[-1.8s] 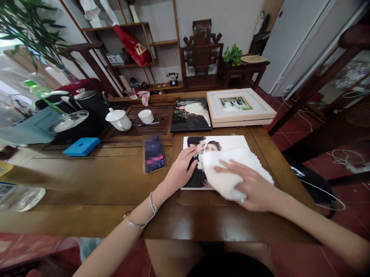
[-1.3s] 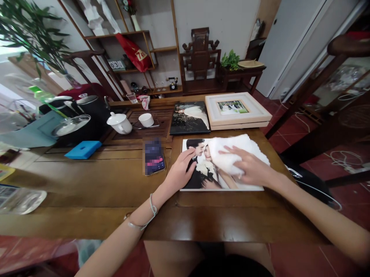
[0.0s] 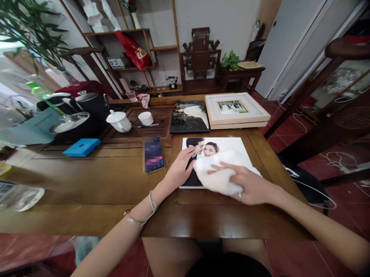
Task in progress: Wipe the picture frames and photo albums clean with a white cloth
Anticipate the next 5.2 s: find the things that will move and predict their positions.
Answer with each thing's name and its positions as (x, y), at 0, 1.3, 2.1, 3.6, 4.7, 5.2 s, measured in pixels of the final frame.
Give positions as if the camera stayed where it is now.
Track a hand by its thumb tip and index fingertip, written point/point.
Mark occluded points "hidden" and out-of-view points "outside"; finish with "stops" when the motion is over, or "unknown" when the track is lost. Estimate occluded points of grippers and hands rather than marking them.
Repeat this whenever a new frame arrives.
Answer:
white cloth: (224, 172) (219, 176) (206, 144) (221, 170) (233, 163) (234, 144)
left hand: (195, 161)/(199, 151) (191, 157)/(198, 152) (200, 166)/(202, 156) (194, 161)/(199, 154) stops
right hand: (230, 190)/(220, 189) (207, 202)/(199, 195) (198, 142)/(195, 145) (228, 189)/(214, 191) (236, 177)/(238, 180) (232, 149)/(236, 152)

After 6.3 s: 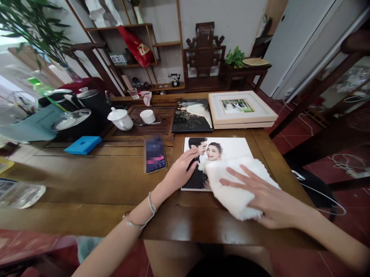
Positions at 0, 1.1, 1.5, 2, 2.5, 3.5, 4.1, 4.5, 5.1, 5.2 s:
white cloth: (240, 186) (239, 189) (229, 143) (228, 182) (228, 155) (217, 185) (239, 167) (203, 145) (220, 145) (207, 144)
left hand: (197, 162)/(202, 154) (197, 162)/(203, 154) (197, 162)/(202, 153) (197, 162)/(202, 154) (197, 162)/(202, 155) (193, 156)/(200, 153) (201, 164)/(205, 157) (200, 164)/(206, 160) stops
right hand: (257, 205)/(243, 208) (256, 212)/(245, 215) (226, 157)/(218, 153) (240, 204)/(221, 202) (228, 174)/(214, 170) (196, 208)/(193, 196) (237, 178)/(226, 176) (202, 148)/(197, 151) (220, 149)/(215, 152) (207, 147)/(202, 150)

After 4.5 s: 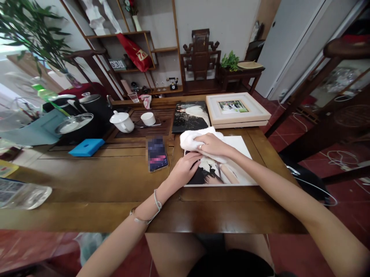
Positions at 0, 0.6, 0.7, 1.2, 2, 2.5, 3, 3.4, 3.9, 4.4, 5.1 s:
white cloth: (202, 143) (218, 142) (206, 142) (223, 142) (229, 180) (227, 148) (234, 161) (225, 148) (231, 163) (232, 171) (223, 140)
right hand: (202, 146)/(197, 149) (218, 147)/(213, 150) (206, 145)/(201, 148) (222, 148)/(215, 150) (231, 202)/(219, 202) (227, 163)/(214, 159) (241, 173)/(235, 174) (228, 162)/(218, 162) (250, 174)/(241, 177) (246, 190)/(230, 193) (223, 152)/(213, 152)

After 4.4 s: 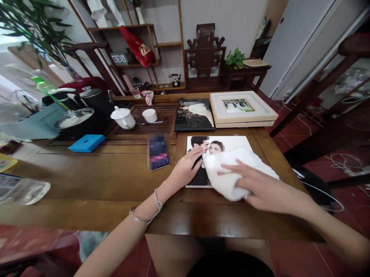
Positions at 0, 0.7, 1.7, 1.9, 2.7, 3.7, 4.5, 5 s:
white cloth: (237, 173) (227, 141) (240, 141) (243, 164) (244, 144) (242, 150) (237, 141) (239, 176)
right hand: (252, 194)/(235, 197) (227, 152)/(216, 153) (243, 149)/(240, 152) (258, 181)/(246, 182) (245, 155)/(240, 155) (246, 160)/(238, 161) (236, 148)/(233, 151) (251, 193)/(242, 195)

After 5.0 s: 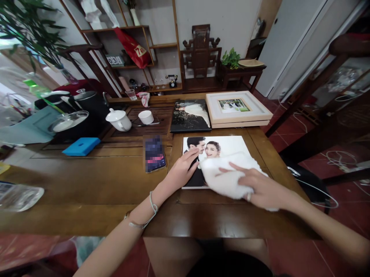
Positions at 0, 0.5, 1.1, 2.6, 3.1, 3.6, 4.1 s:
white cloth: (234, 176) (244, 148) (231, 145) (236, 196) (230, 156) (221, 197) (221, 147)
right hand: (246, 192)/(237, 195) (244, 155)/(239, 156) (230, 152)/(221, 153) (246, 217)/(228, 218) (218, 168)/(211, 161) (214, 225)/(206, 219) (217, 146)/(214, 150)

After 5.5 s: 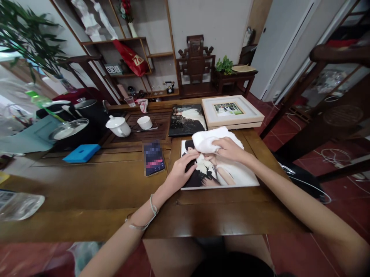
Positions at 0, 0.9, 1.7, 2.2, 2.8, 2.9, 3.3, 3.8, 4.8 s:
white cloth: (217, 143) (234, 149) (220, 152) (221, 171) (221, 141) (222, 144) (230, 183) (229, 143) (234, 144)
right hand: (217, 152)/(212, 155) (225, 155)/(219, 153) (220, 164)/(210, 163) (231, 189)/(214, 190) (223, 150)/(214, 151) (224, 154)/(215, 155) (247, 200)/(234, 205) (229, 148)/(221, 147) (235, 152)/(230, 152)

